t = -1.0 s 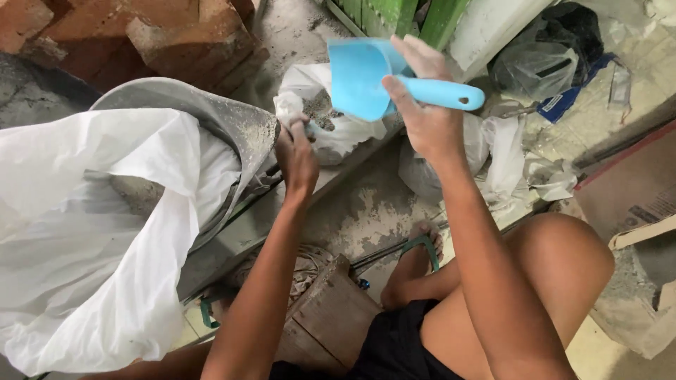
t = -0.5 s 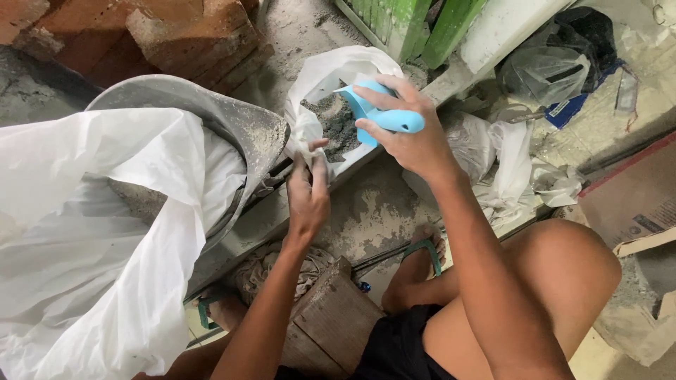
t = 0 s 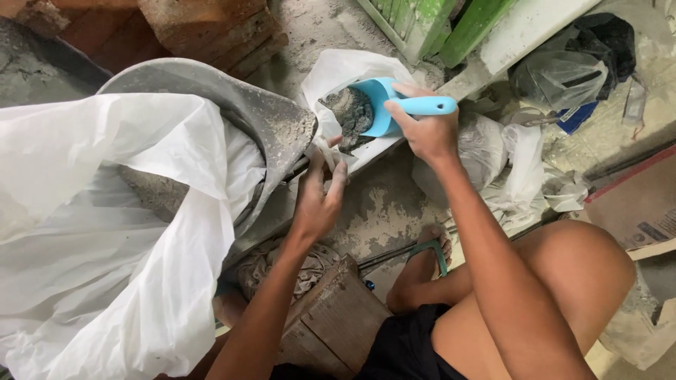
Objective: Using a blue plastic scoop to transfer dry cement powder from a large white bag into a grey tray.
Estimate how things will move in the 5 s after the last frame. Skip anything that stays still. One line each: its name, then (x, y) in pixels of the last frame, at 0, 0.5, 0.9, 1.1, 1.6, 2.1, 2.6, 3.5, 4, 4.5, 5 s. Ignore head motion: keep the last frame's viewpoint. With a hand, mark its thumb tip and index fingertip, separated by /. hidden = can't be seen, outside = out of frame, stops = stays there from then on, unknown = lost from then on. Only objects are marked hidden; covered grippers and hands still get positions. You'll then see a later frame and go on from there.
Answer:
blue plastic scoop: (389, 106) (396, 113) (423, 99) (431, 94) (404, 47) (200, 174) (139, 228) (131, 268) (191, 212) (423, 67) (400, 116)
small white plastic bag of cement: (349, 106) (345, 107) (343, 117) (340, 145) (340, 145) (340, 145) (340, 145) (340, 145) (340, 145) (340, 145) (351, 119)
left hand: (340, 165)/(343, 148) (343, 151)/(343, 144) (335, 161)/(330, 170) (341, 169)/(317, 168) outside/(286, 367) outside/(2, 292) outside outside outside unknown
right hand: (386, 103)/(395, 85) (416, 107)/(418, 100) (467, 93)/(462, 80) (484, 87)/(476, 73) (533, 29)/(483, 3) (236, 161)/(247, 122) (164, 231)/(161, 184) (156, 286)/(110, 289) (238, 221)/(252, 168) (496, 95)/(508, 33) (394, 124)/(403, 91)

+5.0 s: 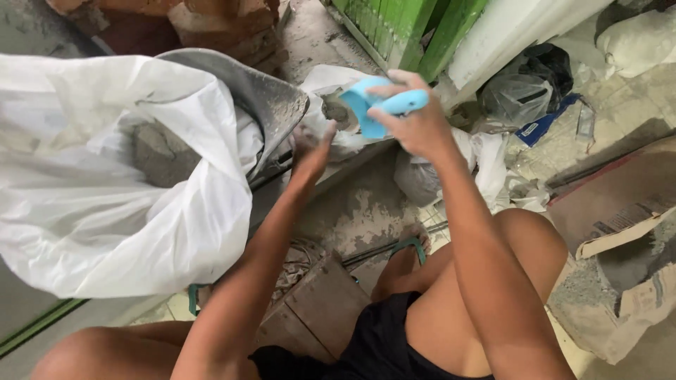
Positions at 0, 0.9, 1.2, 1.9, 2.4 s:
blue plastic scoop: (377, 103) (365, 106) (371, 106) (410, 100) (446, 60)
small white plastic bag of cement: (338, 108) (331, 102) (328, 98) (337, 110) (337, 110)
left hand: (334, 124)/(310, 129) (316, 141)/(310, 159) (311, 122)/(308, 139) (326, 146)/(323, 145) (304, 128)/(344, 122)
right hand: (372, 110)/(379, 84) (378, 100)/(379, 91) (393, 101)/(394, 94) (449, 100)/(439, 96) (506, 54)/(484, 56)

